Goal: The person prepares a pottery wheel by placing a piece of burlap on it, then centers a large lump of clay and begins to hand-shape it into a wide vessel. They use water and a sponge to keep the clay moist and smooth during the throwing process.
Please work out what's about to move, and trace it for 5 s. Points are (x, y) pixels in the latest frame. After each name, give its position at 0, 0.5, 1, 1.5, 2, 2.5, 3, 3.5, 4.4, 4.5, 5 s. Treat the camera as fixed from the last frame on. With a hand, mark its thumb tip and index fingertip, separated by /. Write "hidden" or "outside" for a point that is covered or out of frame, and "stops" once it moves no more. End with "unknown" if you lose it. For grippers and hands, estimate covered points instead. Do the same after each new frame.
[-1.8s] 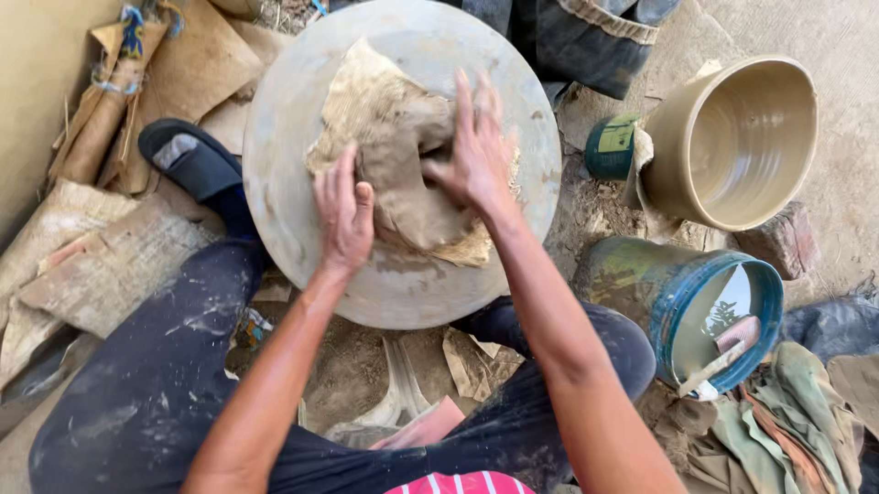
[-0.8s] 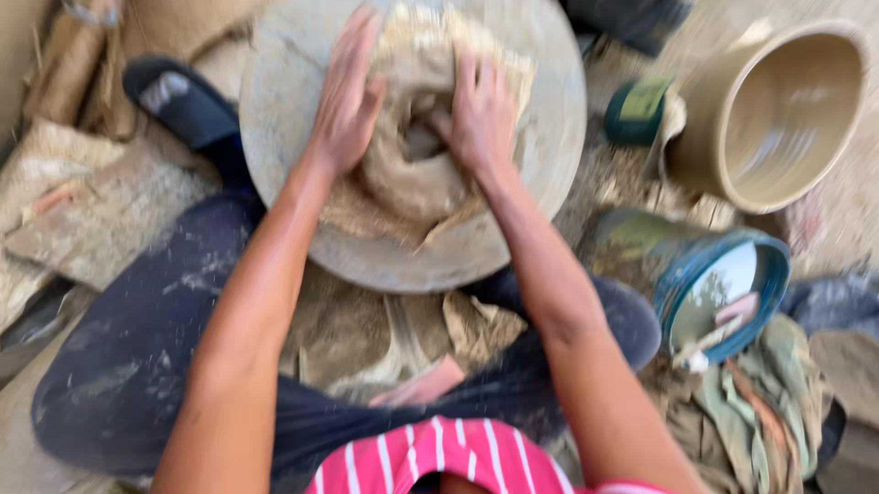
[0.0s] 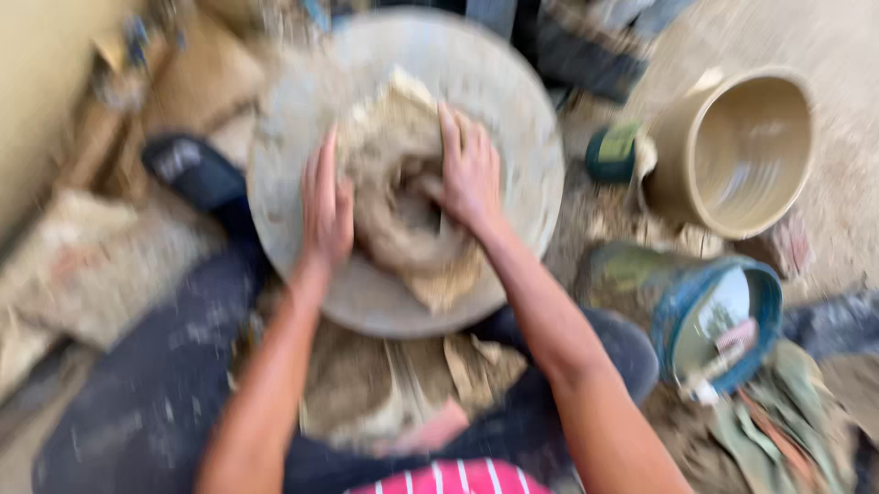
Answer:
round grey pottery wheel: (405, 173) (400, 161) (392, 162) (402, 169) (406, 165) (408, 168) (405, 179) (406, 163) (407, 155) (402, 150) (401, 149)
large hollowed lump of clay: (412, 192) (416, 181) (412, 181) (423, 192) (433, 183) (434, 185) (429, 195) (425, 176) (419, 172) (414, 166) (412, 168)
square piece of burlap: (415, 189) (403, 172) (412, 182) (436, 179) (430, 169) (416, 160) (409, 180) (414, 165) (420, 164) (409, 162) (408, 162)
left hand: (355, 162)/(341, 110) (356, 177)/(356, 138) (379, 151)/(377, 103) (372, 179)/(362, 139) (406, 137)/(403, 94) (385, 185)/(357, 136) (382, 147)/(386, 104) (351, 161)/(331, 101) (355, 138)/(339, 73) (378, 126)/(374, 68) (356, 179)/(341, 126)
right hand: (417, 170)/(437, 101) (417, 180)/(437, 110) (417, 165)/(433, 112) (419, 146)/(431, 94) (413, 134)/(420, 79) (415, 144)/(417, 79) (426, 137)/(412, 64) (424, 135)/(421, 52) (438, 124)/(436, 54) (429, 106)/(423, 43) (424, 103)/(410, 40)

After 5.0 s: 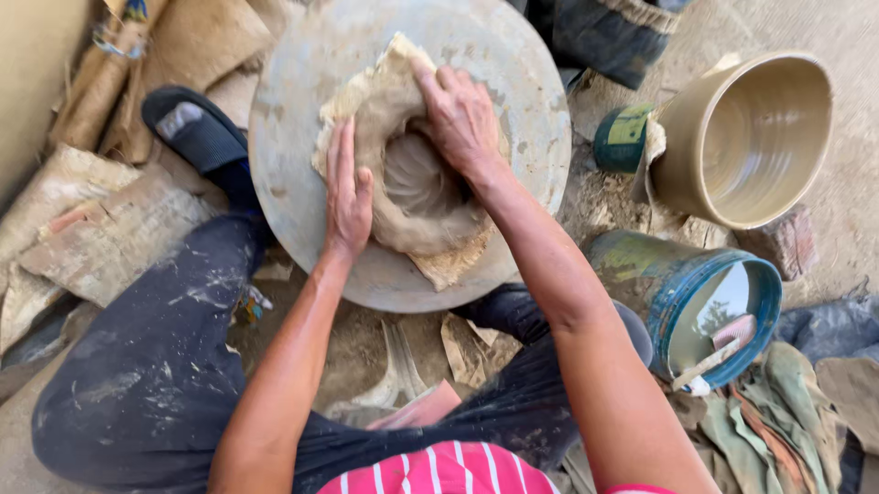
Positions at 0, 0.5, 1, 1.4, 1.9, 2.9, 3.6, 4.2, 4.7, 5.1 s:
round grey pottery wheel: (409, 148) (406, 172) (401, 171) (395, 187) (387, 189) (385, 174) (388, 176) (385, 169) (385, 171) (396, 161)
large hollowed lump of clay: (419, 167) (424, 202) (424, 193) (426, 197) (426, 177) (413, 167) (418, 178) (425, 164) stops
square piece of burlap: (415, 162) (422, 197) (431, 196) (433, 186) (405, 169) stops
left hand: (366, 175)/(352, 125) (385, 154)/(388, 117) (350, 185)/(336, 139) (371, 195)/(356, 149) (363, 254)/(326, 218) (300, 265)/(272, 271) (264, 249)/(248, 247) (254, 247)/(243, 243) (255, 248)/(243, 243) (257, 247)/(255, 242)
right hand: (432, 106)/(420, 45) (422, 150)/(419, 72) (426, 165)/(427, 84) (444, 165)/(425, 110) (451, 202)/(428, 187) (430, 213)/(408, 201) (436, 216)/(419, 208) (428, 228)/(412, 217) (436, 197)/(422, 180) (421, 216)/(414, 204)

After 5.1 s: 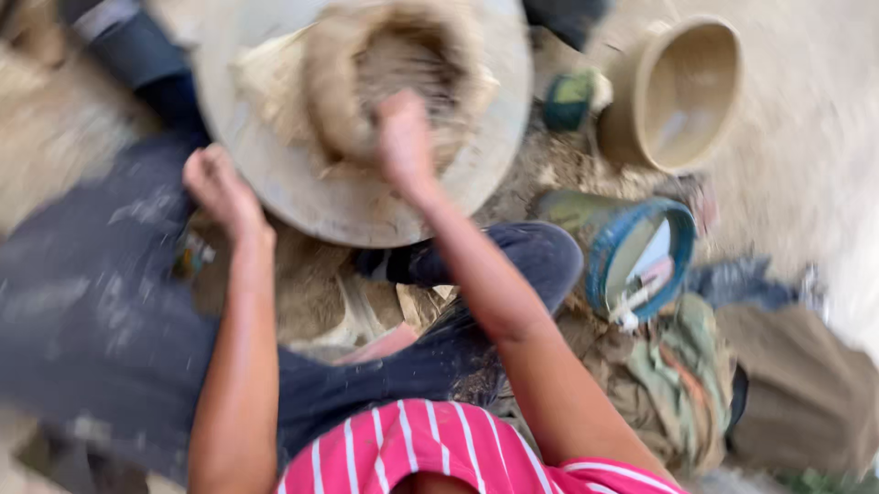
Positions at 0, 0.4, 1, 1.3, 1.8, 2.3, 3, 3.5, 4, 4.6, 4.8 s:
round grey pottery wheel: (364, 80) (415, 71) (386, 82) (397, 84) (367, 71) (344, 78) (345, 59) (354, 61) (341, 42) (349, 73) (341, 63)
large hollowed lump of clay: (391, 80) (417, 81) (383, 92) (383, 92) (383, 92) (374, 103) (374, 90) (375, 75) (376, 66) (378, 91) (374, 78)
left hand: (210, 155)/(205, 155) (217, 115)/(203, 115) (340, 236)/(329, 247) (259, 182)/(214, 189) (274, 190)/(273, 204) (195, 26)/(149, 22) (240, 145)/(227, 155) (351, 227)/(328, 223) (285, 183)/(262, 186) (323, 209)/(293, 209) (271, 182)/(258, 185)
right hand: (392, 129)/(385, 117) (426, 137)/(413, 104) (615, 257)/(638, 257) (630, 255)/(663, 253) (465, 201)/(466, 134) (338, 53)/(340, 5) (432, 74)/(446, 18) (422, 61)/(451, 19) (426, 54)/(452, 8) (427, 65)/(453, 19) (432, 67)/(456, 20)

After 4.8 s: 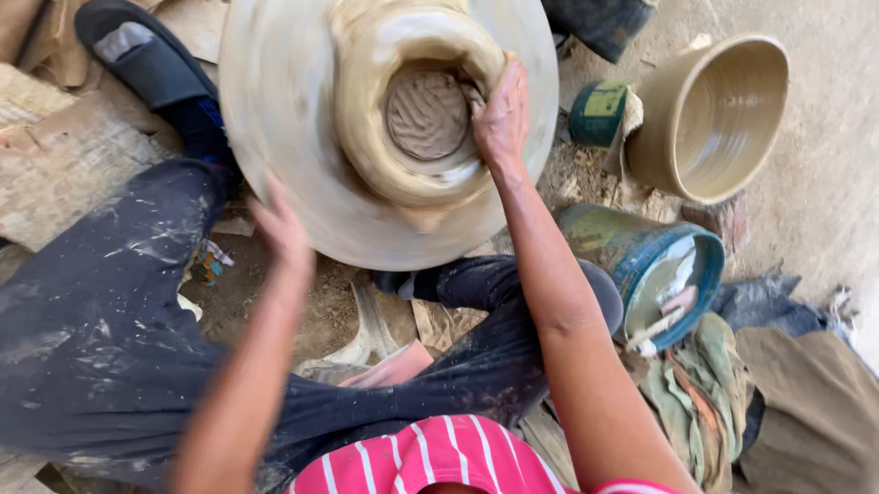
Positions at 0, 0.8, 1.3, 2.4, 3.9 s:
round grey pottery wheel: (389, 96) (389, 117) (381, 97) (380, 87) (437, 137)
large hollowed lump of clay: (420, 107) (424, 121) (410, 98) (428, 89) (454, 150)
small scrap of clay: hidden hidden hidden (484, 75) (694, 379)
left hand: (306, 209)/(291, 205) (283, 194)/(255, 200) (336, 218)/(328, 220) (325, 201)/(300, 208) outside
right hand: (482, 99)/(515, 53) (478, 112)/(509, 66) (464, 111)/(455, 79) (470, 112)/(470, 76) (695, 375)/(696, 368)

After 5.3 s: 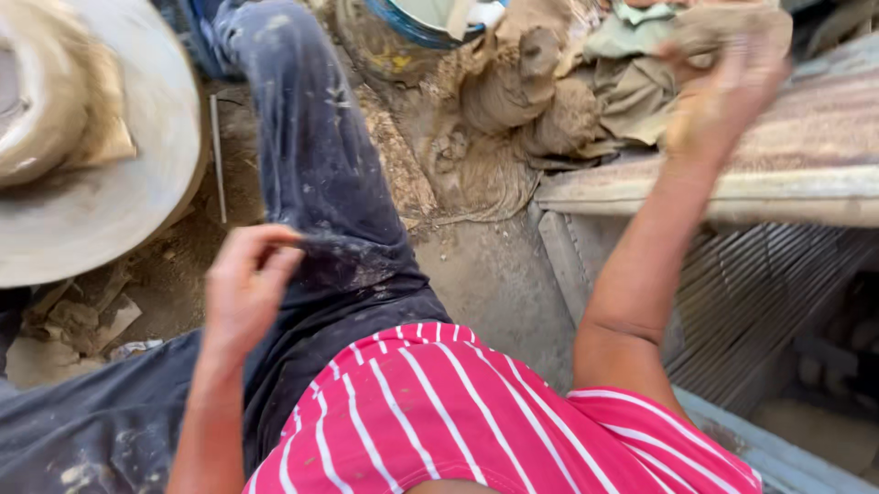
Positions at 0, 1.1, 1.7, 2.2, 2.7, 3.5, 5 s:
round grey pottery wheel: (21, 107) (21, 107) (21, 107) (21, 107) (21, 107) (11, 115) (16, 59)
long clay-stained cloth strip: (460, 16) (460, 16) (460, 16) (460, 16) (460, 16) (492, 27) (431, 3)
small scrap of clay: (721, 34) (518, 31) hidden hidden hidden hidden hidden
left hand: (289, 249)/(288, 236) (185, 253)/(175, 239) outside outside unknown
right hand: (731, 43)/(702, 32) (498, 56)/(501, 39) (426, 7)/(434, 14) (439, 7)/outside (435, 26)/(452, 2) (503, 73)/(513, 78) (430, 33)/(434, 40)

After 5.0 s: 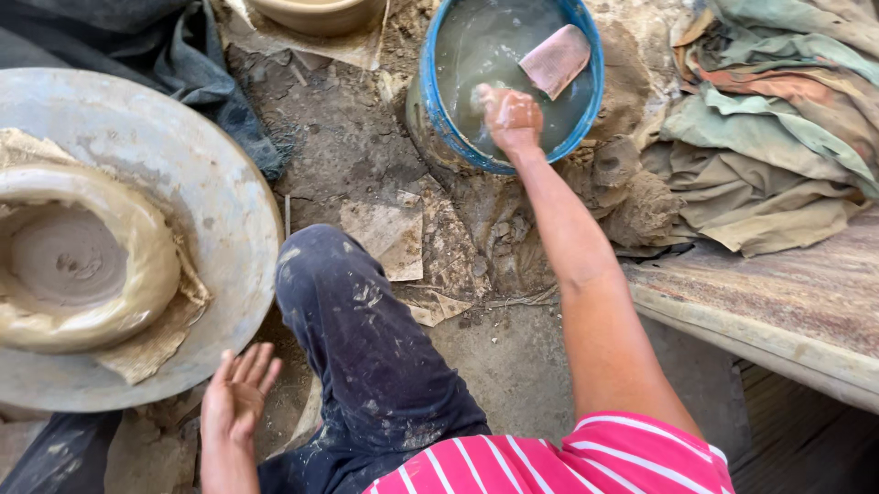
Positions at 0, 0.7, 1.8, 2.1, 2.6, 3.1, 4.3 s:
round grey pottery wheel: (80, 240) (80, 240) (80, 240) (80, 240) (80, 240) (178, 245) hidden
large hollowed lump of clay: (71, 258) (71, 258) (71, 258) (71, 258) (71, 258) (71, 258) (151, 255)
long clay-stained cloth strip: (486, 102) (662, 54) (571, 66) (550, 35) (374, 54) (35, 220) (116, 225)
left hand: (220, 357)/(236, 352) (635, 77)/(636, 45) outside/(581, 10) outside outside outside unknown
right hand: (485, 107)/(489, 108) (648, 71)/(662, 48) (511, 122)/(493, 99) (498, 125)/(483, 110) (437, 132)/(429, 99) (60, 70)/outside (190, 203)/(153, 152)

